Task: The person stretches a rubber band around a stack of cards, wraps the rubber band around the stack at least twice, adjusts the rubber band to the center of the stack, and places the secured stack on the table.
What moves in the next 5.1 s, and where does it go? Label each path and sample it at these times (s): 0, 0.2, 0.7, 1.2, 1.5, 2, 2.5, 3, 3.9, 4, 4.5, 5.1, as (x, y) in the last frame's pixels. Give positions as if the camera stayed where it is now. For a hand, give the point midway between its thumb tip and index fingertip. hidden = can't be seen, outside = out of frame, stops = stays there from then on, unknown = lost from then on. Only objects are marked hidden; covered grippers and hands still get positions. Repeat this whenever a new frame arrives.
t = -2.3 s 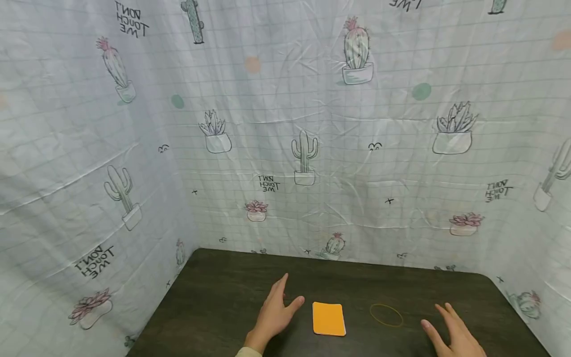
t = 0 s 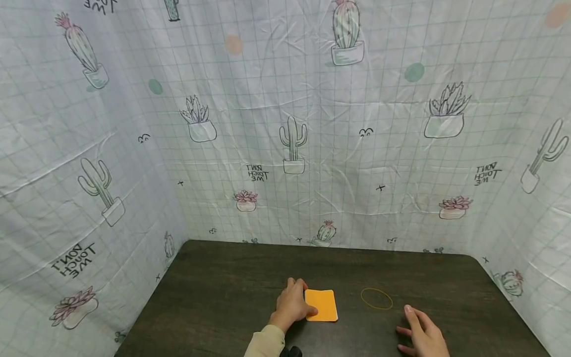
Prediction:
thin yellow rubber band: (377, 298) (377, 298) (377, 298) (377, 298) (377, 298) (377, 298) (377, 298) (377, 299) (374, 295) (374, 293) (376, 286) (382, 282)
right hand: (415, 308) (415, 309) (413, 305) (411, 301) (410, 296) (410, 291) (405, 284) (392, 291) (387, 287) (384, 282) (388, 270) (389, 272)

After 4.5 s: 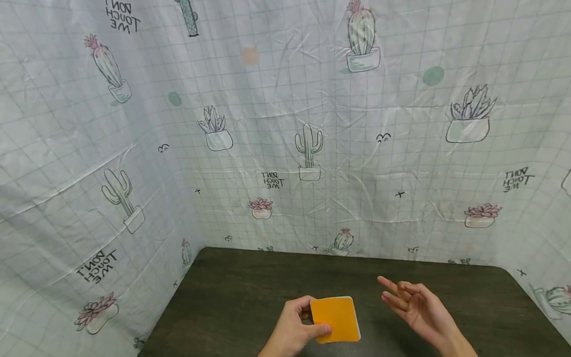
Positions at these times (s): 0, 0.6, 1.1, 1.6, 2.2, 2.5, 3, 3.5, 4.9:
stack of orange cards: (335, 319) (337, 320) (336, 317) (330, 304) (332, 292) (336, 290) (340, 288) (340, 283) (330, 267)
thin yellow rubber band: (399, 299) (404, 295) (398, 287) (386, 286) (378, 285) (373, 277) (359, 276) (349, 279) (342, 277)
left hand: (338, 313) (340, 314) (339, 310) (333, 299) (335, 290) (339, 289) (344, 285) (344, 282) (334, 267)
right hand: (411, 282) (413, 285) (406, 278) (391, 284) (383, 282) (378, 274) (366, 272) (357, 276) (351, 302)

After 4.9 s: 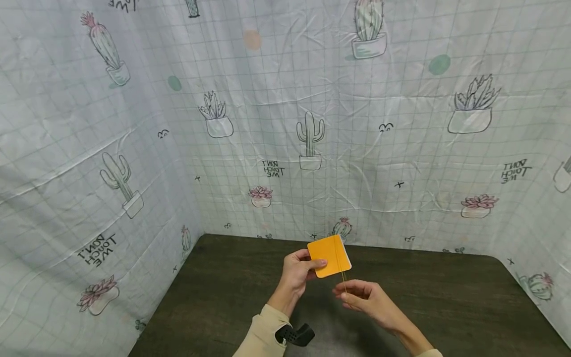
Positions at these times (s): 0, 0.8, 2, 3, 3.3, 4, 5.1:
stack of orange cards: (329, 256) (331, 254) (337, 253) (336, 243) (335, 242) (332, 242) (333, 263)
left hand: (333, 255) (334, 254) (341, 252) (340, 243) (339, 241) (336, 243) (334, 261)
right hand: (350, 290) (338, 296) (350, 284) (374, 266) (374, 267) (369, 269) (358, 261)

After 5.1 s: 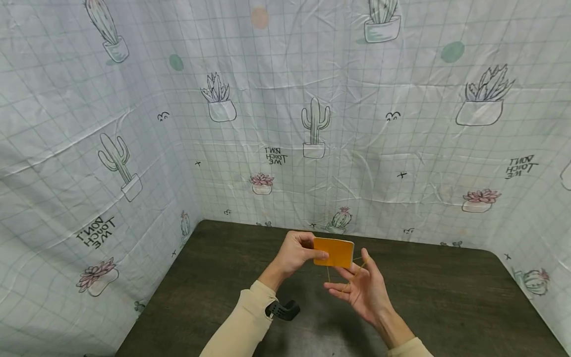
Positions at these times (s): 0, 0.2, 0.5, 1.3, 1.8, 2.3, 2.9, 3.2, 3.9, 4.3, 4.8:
stack of orange cards: (334, 253) (334, 256) (336, 262) (339, 269) (337, 268) (337, 266) (338, 258) (338, 258) (332, 252) (335, 255) (331, 260)
thin yellow rubber band: (335, 265) (336, 266) (337, 269) (344, 273) (341, 272) (342, 269) (344, 260) (344, 260) (336, 253) (340, 256) (335, 262)
left hand: (335, 251) (335, 253) (336, 258) (338, 264) (336, 265) (337, 263) (338, 257) (338, 257) (336, 250) (340, 253) (349, 243)

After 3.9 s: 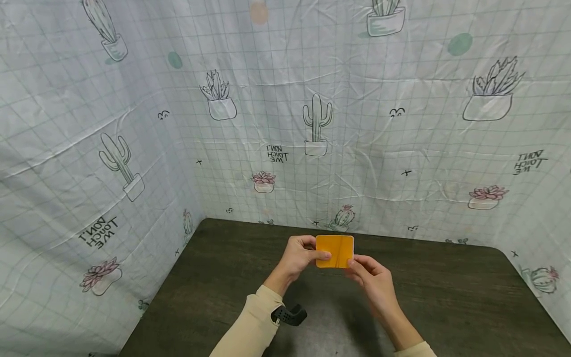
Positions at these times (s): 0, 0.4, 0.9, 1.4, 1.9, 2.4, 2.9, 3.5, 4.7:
stack of orange cards: (335, 251) (338, 254) (333, 259) (336, 257) (342, 248) (346, 248) (346, 248) (346, 250) (338, 259)
left hand: (338, 249) (342, 252) (352, 242) (347, 238) (356, 263) (352, 262) (342, 251) (339, 250) (333, 260)
right hand: (359, 255) (366, 245) (359, 249) (361, 247) (372, 240) (375, 240) (373, 241) (370, 242) (359, 256)

